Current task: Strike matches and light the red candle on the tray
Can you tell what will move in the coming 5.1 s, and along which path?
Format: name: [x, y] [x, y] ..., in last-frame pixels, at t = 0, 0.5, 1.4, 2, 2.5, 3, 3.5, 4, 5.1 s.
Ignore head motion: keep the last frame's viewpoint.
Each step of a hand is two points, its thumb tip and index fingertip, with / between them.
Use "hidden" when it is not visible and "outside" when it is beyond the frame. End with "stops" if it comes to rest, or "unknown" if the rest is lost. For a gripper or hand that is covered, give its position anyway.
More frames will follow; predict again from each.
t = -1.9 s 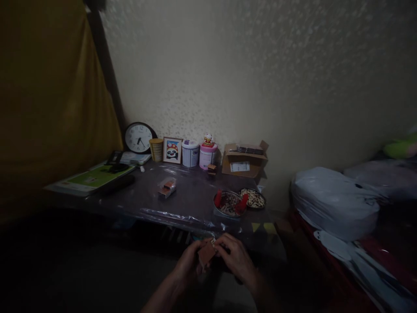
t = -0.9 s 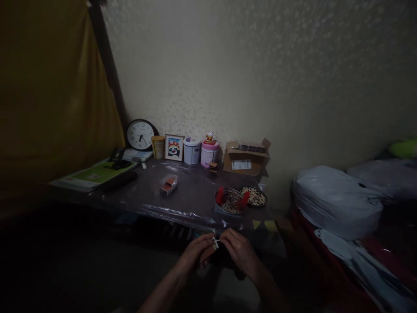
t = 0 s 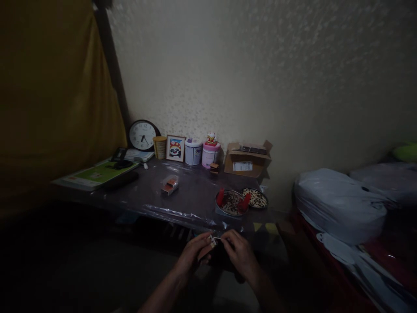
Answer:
small brown matchbox: [208, 249] [208, 246] [209, 250] [206, 246] [203, 243] [202, 239] [209, 235] [209, 230] [211, 230]
wooden matchstick: [217, 238] [217, 241] [221, 236] [224, 232] [217, 235] [218, 232] hidden hidden hidden
left hand: [210, 239]/[212, 234] [210, 239]/[212, 231] [212, 238]/[216, 238] [208, 235]/[213, 233] [201, 231]/[206, 232] [205, 228]/[208, 231] [208, 233]/[212, 225] [206, 231]/[208, 223] [208, 229]/[207, 228]
right hand: [225, 238]/[221, 243] [222, 240]/[220, 245] [217, 241]/[216, 243] [229, 230]/[228, 233] [223, 234]/[221, 233] [222, 229]/[221, 228] [219, 231]/[218, 229] [220, 231]/[217, 230] [223, 231]/[219, 230]

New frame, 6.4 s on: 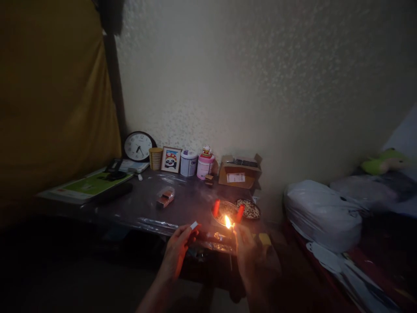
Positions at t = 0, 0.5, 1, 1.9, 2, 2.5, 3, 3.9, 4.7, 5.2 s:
wooden matchstick: [231, 226] [230, 221] [227, 214] [222, 206] [222, 205] [222, 201] [222, 200] [221, 199] [221, 200] [241, 212]
right hand: [238, 228]/[234, 230] [235, 222]/[234, 222] [231, 214]/[230, 214] [226, 206]/[225, 207] [226, 206]/[225, 206] [226, 203]/[226, 204] stops

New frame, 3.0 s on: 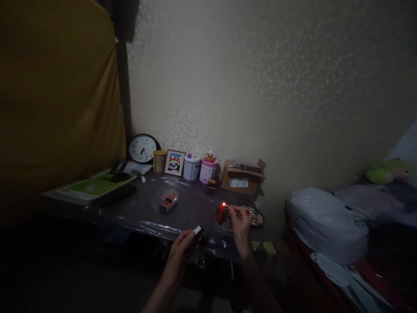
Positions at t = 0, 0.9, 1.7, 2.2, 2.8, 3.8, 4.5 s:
small brown matchbox: [197, 232] [197, 232] [197, 232] [197, 233] [199, 235] [199, 240] [216, 261]
wooden matchstick: [226, 206] [225, 205] [226, 205] [246, 219] [271, 236] [260, 214] hidden
left hand: [194, 232]/[196, 233] [193, 233]/[196, 233] [194, 233]/[196, 233] [194, 233]/[196, 233] [196, 234]/[198, 235] [196, 237]/[198, 241] [215, 263]/[213, 259]

